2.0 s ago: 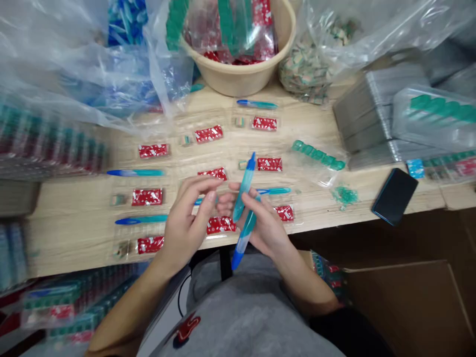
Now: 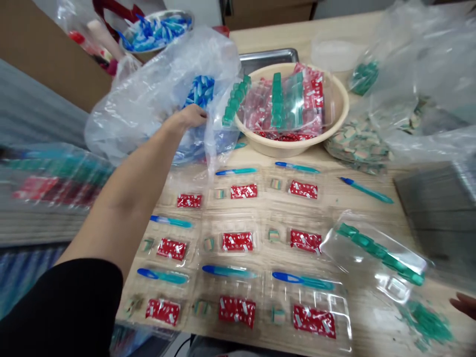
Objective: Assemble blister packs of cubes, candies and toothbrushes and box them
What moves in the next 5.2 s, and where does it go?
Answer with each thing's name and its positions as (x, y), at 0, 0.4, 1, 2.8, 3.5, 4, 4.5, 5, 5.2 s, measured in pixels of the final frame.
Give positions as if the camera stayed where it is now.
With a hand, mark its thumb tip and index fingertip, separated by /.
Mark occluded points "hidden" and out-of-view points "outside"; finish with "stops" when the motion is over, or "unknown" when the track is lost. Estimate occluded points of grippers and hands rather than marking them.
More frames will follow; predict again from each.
blue and teal pen-shaped toothbrush: hidden (173, 142) (202, 210) (184, 184) stops
small striped candy packet: hidden hidden hidden hidden hidden (444, 158) outside outside outside

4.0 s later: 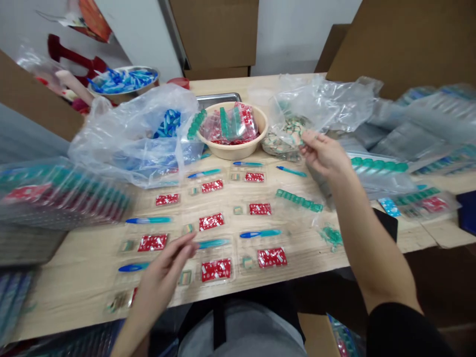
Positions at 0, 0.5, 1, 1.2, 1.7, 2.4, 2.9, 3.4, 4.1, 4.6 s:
small striped candy packet: (299, 137) (293, 231) (294, 235) (295, 235) (297, 238) (299, 240) (297, 237) (302, 245) (310, 245) (319, 250)
small striped candy packet: hidden (300, 229) (309, 237) (309, 238) (305, 240) (307, 244) (305, 247) (308, 252) (315, 254) (323, 255)
left hand: (190, 248)/(196, 235) (287, 229)/(283, 227) (290, 233)/(285, 227) (293, 235)/(287, 231) (293, 242)/(296, 241) (293, 241)/(298, 239) (288, 240)/(295, 240) (295, 245)/(298, 247) (302, 244)/(305, 237) (314, 250)/(316, 249)
right hand: (298, 132)/(294, 135) (293, 232)/(292, 222) (295, 241)/(298, 229) (295, 241)/(298, 229) (294, 242)/(294, 233) (300, 243)/(295, 238) (300, 242)/(295, 240) (303, 244)/(294, 240) (320, 244)/(309, 241) (323, 238)/(328, 222)

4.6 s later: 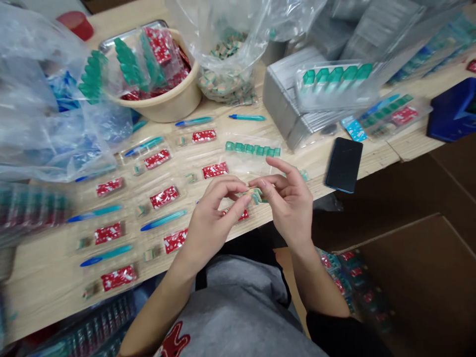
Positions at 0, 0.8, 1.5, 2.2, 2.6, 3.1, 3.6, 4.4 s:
small striped candy packet: (253, 193) (249, 193) (141, 194) (85, 223) (76, 230) (62, 198) (88, 190) (79, 191)
small striped candy packet: (258, 197) (256, 196) outside hidden hidden hidden hidden hidden
left hand: (247, 195)/(249, 194) (243, 202)/(246, 195) (130, 202)/(131, 198) (79, 233)/(70, 235) (74, 235)/(67, 225) (60, 200)/(50, 196) (81, 187)/(80, 192) (78, 192)/(84, 190)
right hand: (258, 179)/(264, 159) (252, 179)/(256, 157) (171, 18)/outside (107, 229)/(71, 221) (94, 228)/(59, 230) (105, 211)/(105, 206) (144, 207)/(145, 201) (159, 215)/(159, 211)

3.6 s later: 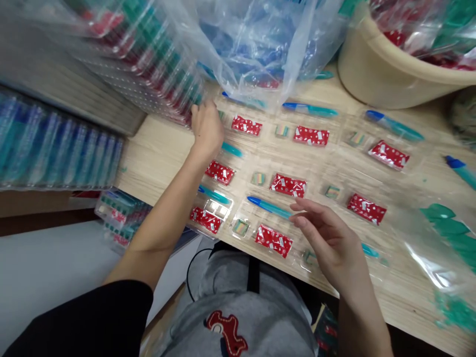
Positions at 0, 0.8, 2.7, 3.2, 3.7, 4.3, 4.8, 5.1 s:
left hand: (217, 108)/(214, 113) (218, 117)/(222, 118) (218, 123)/(225, 122) (222, 117)/(221, 120) (205, 127)/(213, 120) (145, 173)/(150, 169) stops
right hand: (297, 217)/(292, 202) (300, 235)/(292, 222) unknown

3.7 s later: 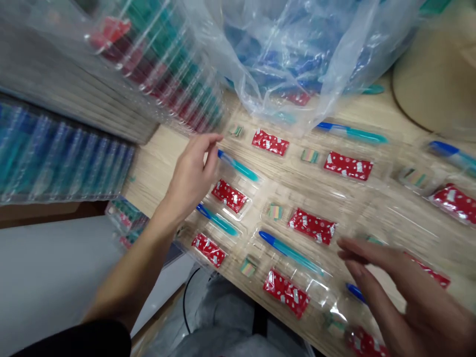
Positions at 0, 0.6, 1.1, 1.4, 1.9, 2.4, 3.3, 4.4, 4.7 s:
left hand: (217, 149)/(227, 140) (150, 189)/(156, 183) stops
right hand: (350, 273)/(337, 245) (243, 133)/(245, 141) (241, 128)/(247, 136) (241, 131)/(237, 134) (248, 126)/(252, 132) (226, 117)/(248, 126) (143, 265)/(141, 264) (200, 280)/(183, 259) (200, 278)/(191, 260)

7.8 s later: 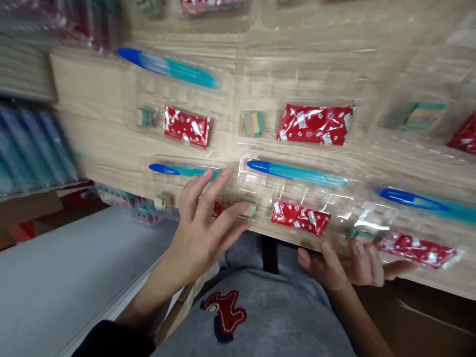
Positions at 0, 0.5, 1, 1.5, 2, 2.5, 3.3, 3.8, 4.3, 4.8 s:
clear strip of green cubes: outside outside outside outside outside outside hidden hidden (460, 249) (449, 254)
left hand: (242, 220)/(248, 209) (271, 284)/(306, 279) unknown
right hand: (292, 241)/(323, 240) (327, 293)/(376, 304) unknown

